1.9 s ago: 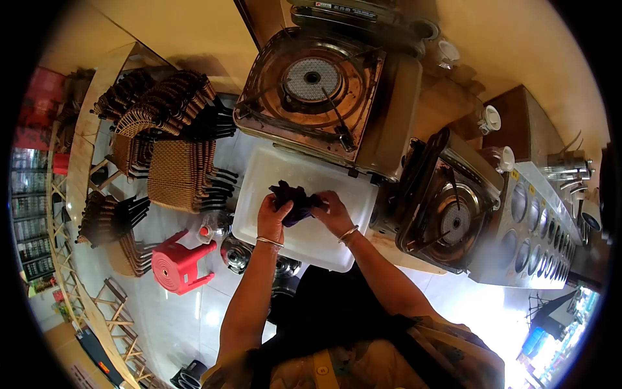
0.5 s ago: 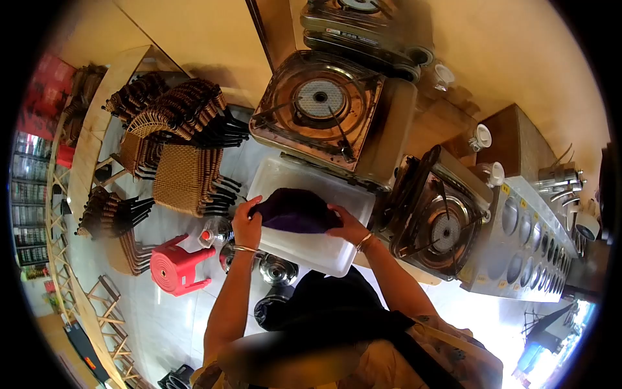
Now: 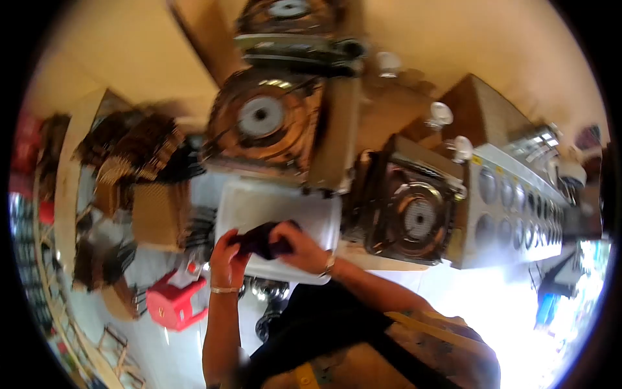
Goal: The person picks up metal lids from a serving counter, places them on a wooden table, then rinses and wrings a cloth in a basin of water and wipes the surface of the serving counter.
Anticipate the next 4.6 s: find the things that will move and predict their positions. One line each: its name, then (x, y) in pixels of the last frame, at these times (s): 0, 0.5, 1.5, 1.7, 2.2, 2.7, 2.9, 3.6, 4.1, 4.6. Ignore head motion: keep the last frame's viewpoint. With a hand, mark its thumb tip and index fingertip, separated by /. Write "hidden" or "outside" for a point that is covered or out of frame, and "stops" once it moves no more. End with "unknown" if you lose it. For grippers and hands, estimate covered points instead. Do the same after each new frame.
purple cloth: (262, 240) (276, 232) (287, 212) (283, 220) (275, 222) (274, 226) (273, 218) (273, 217) (278, 233) (278, 226)
left hand: (236, 246)/(235, 230) (255, 242)/(255, 241) (268, 223)/(280, 219) (263, 224)/(275, 220) (266, 235)/(269, 226) (256, 227)/(272, 224) (263, 231)/(272, 225) (261, 226)/(272, 220) (271, 229)/(280, 225) (261, 232)/(260, 223)
right hand: (281, 255)/(274, 238) (282, 234)/(280, 227) (269, 222)/(274, 223) (257, 247)/(262, 241) (291, 223)/(297, 213) (260, 270)/(263, 256) (265, 231)/(272, 227) (269, 228)/(274, 223) (285, 216)/(279, 217) (296, 214)/(300, 205)

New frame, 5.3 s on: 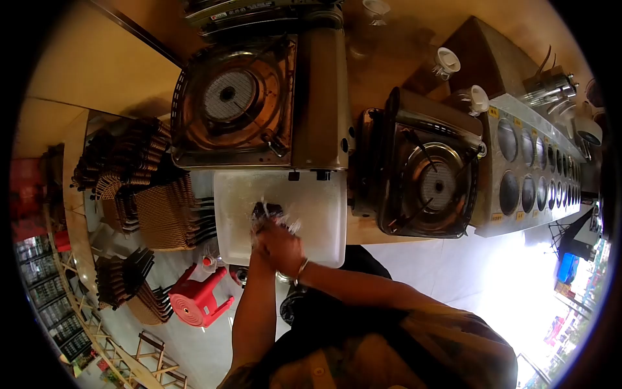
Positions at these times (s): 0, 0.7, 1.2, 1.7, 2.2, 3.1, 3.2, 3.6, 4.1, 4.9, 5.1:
purple cloth: (267, 214) (284, 201) (267, 238) (258, 241) (276, 221) (273, 212) (266, 221) (254, 244) (267, 225) (268, 230) (267, 231)
left hand: (262, 214)/(274, 208) (260, 212)/(272, 204) (249, 219)/(264, 216) (233, 230)/(277, 222) (275, 233)/(261, 211) (271, 235)/(255, 220) (271, 232)/(265, 223) (244, 242)/(256, 237) (274, 234)/(273, 227) (275, 231)/(279, 230) (273, 234)/(267, 233)
right hand: (261, 244)/(262, 239) (289, 213)/(286, 202) (262, 263)/(246, 256) (268, 226)/(255, 211) (280, 202)/(279, 201) (271, 197)/(271, 198) (261, 202)/(260, 206) (236, 211)/(238, 209) (249, 210)/(257, 204) (252, 221)/(253, 217) (253, 219)/(254, 216)

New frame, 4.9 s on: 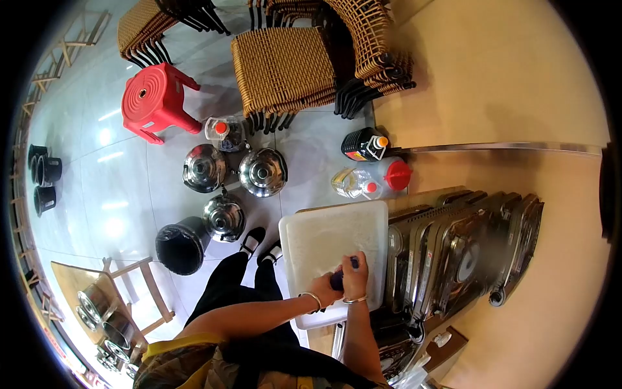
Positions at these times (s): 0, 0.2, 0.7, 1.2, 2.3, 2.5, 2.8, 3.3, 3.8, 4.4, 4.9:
purple cloth: (339, 278) (341, 281) (365, 326) (354, 288) (366, 310) (353, 293) (346, 285) (347, 310) outside (236, 366) (209, 328)
left hand: (347, 292)/(338, 285) (344, 291)/(336, 277) (368, 315)/(383, 331) (358, 303)/(354, 295) (373, 320)/(371, 320) (356, 309)/(353, 298) (349, 297)/(344, 280) (342, 328)/(339, 308) outside (214, 349)/(224, 357) (217, 336)/(221, 337)
right hand: (344, 258)/(348, 259) (348, 262)/(353, 263) (417, 313)/(408, 300) (359, 268)/(365, 270) (381, 283)/(382, 285) (360, 271)/(363, 273) (352, 262)/(355, 265) (353, 301)/(365, 296) outside (257, 384)/(252, 376) (202, 345)/(209, 341)

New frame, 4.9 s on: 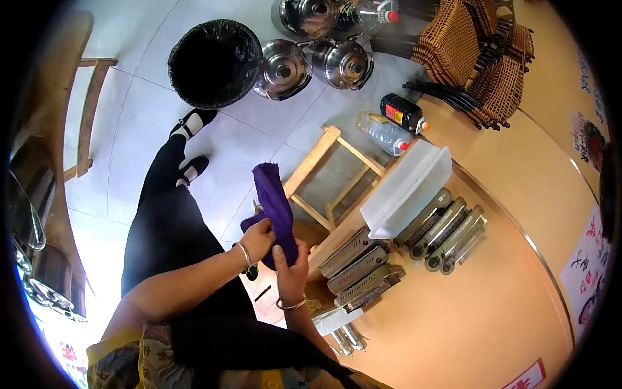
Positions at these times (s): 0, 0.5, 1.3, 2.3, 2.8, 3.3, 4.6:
purple cloth: (275, 215) (249, 228) (259, 219) (264, 226) (286, 235) (353, 310) (312, 371)
left hand: (276, 231)/(278, 232) (278, 257)/(282, 258) (267, 242)/(276, 231) (278, 241)/(277, 231) (276, 245)/(268, 232) (348, 331)/(354, 317) (309, 344)/(313, 340)
right hand: (276, 248)/(286, 241) (252, 265)/(268, 253) (264, 256)/(280, 239) (282, 250)/(282, 243) (313, 256)/(308, 250) outside (309, 378)/(311, 372)

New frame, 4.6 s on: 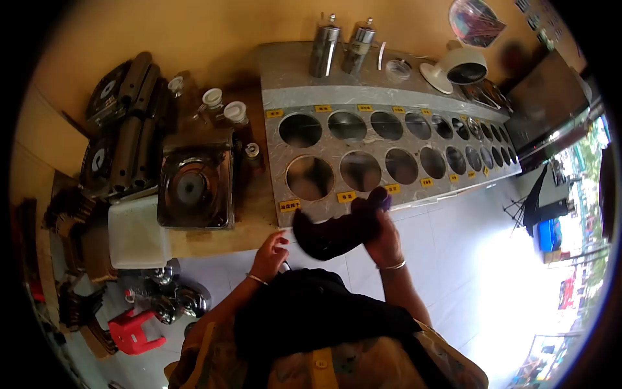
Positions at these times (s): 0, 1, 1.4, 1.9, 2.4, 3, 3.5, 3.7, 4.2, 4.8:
purple cloth: (338, 229) (307, 192) (323, 194) (336, 165) (322, 162) (308, 154) (329, 192) (322, 192) (308, 145) (283, 148)
left hand: (285, 250)/(285, 236) (271, 227)/(271, 226) (267, 201)/(273, 201) (273, 191)/(273, 195) (273, 183)/(272, 190) stops
right hand: (373, 214)/(363, 204) (319, 201)/(318, 197) (309, 209)/(307, 203) (335, 179)/(336, 176) (316, 173)/(315, 165) (302, 158)/(303, 155) (328, 200)/(333, 194) (324, 174)/(326, 173) (311, 155)/(304, 147) (290, 161)/(288, 152)

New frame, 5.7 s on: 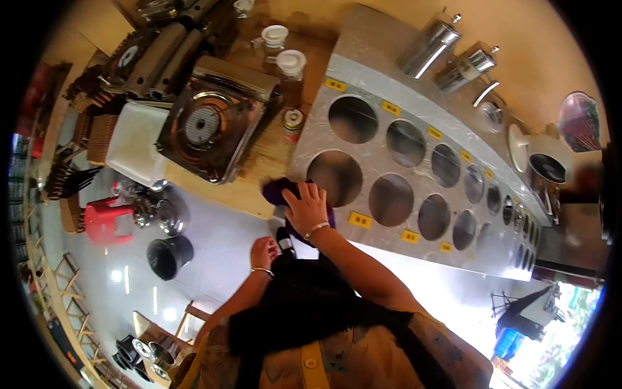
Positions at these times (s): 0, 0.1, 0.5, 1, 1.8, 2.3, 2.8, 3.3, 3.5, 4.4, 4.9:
purple cloth: (290, 199) (300, 208) (366, 219) (383, 253) (366, 178) (375, 174) (374, 192) (348, 195) (347, 148) (360, 86) (365, 106)
left hand: (267, 238)/(269, 237) (269, 238)/(270, 238) (279, 201)/(280, 202) (265, 203)/(275, 207) stops
right hand: (297, 209)/(295, 192) (307, 218)/(305, 202) (366, 207)/(367, 193) (356, 255)/(358, 252) (373, 164)/(372, 151) (384, 161)/(391, 154) (380, 183)/(386, 175) (347, 186)/(349, 178) (351, 135)/(350, 123) (355, 89)/(350, 82) (381, 109)/(375, 100)

